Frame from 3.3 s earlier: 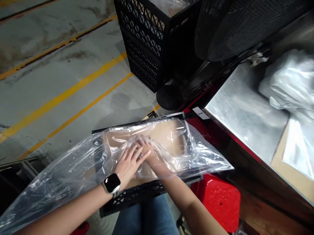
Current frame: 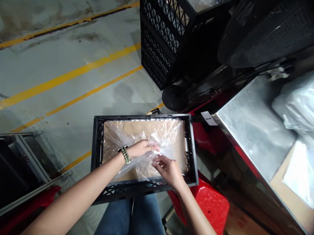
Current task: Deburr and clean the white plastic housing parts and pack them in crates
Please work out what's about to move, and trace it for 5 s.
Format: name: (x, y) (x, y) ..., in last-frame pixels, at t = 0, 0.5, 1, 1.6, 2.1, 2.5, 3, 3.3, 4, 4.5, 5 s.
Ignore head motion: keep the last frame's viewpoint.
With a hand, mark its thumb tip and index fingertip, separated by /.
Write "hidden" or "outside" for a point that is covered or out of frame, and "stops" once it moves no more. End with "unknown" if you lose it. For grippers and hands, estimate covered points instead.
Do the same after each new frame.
black crate with cardboard sheet: (145, 155) (145, 155) (145, 155) (145, 155) (145, 155) (145, 155) (145, 155) (145, 155) (145, 155) (145, 155) (113, 159)
clear plastic liner bag: (146, 149) (145, 148) (146, 147) (145, 148) (145, 147) (146, 148) (144, 146) (145, 147) (146, 147) (143, 150) (117, 153)
left hand: (158, 146)/(159, 151) (158, 150)/(155, 151) (148, 150)/(146, 152) (161, 157)/(157, 161) (163, 148)/(162, 147) (160, 148)/(162, 148) (158, 149)/(158, 150) (156, 142)/(156, 141) (138, 150)/(132, 140) (121, 154)/(119, 144) outside
right hand: (155, 159)/(157, 163) (156, 137)/(157, 143) (168, 142)/(170, 148) (166, 145)/(168, 146) (159, 141)/(159, 141) (167, 141)/(168, 149) (162, 144)/(158, 142) (160, 142)/(156, 143) (165, 147)/(166, 140) (169, 149)/(173, 141) (89, 165)/(95, 166)

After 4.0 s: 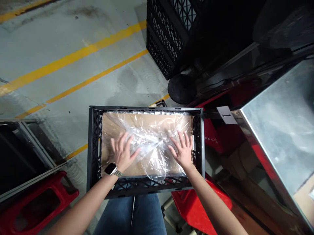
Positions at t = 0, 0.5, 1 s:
black crate with cardboard sheet: (146, 149) (146, 149) (110, 157)
clear plastic liner bag: (149, 144) (145, 148) (114, 151)
left hand: (139, 146)/(133, 135) (120, 152)/(117, 139) outside/(82, 232)
right hand: (170, 145)/(171, 137) (174, 147)/(180, 138) (86, 160)/(93, 161)

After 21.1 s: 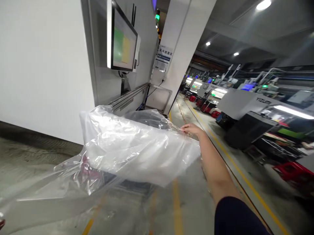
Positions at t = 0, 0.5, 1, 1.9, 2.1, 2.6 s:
large clear plastic bag: (101, 170) (110, 168) (51, 222) hidden hidden hidden
right hand: (180, 127)/(180, 127) (183, 132)/(185, 129) (131, 151)/(134, 148) unknown

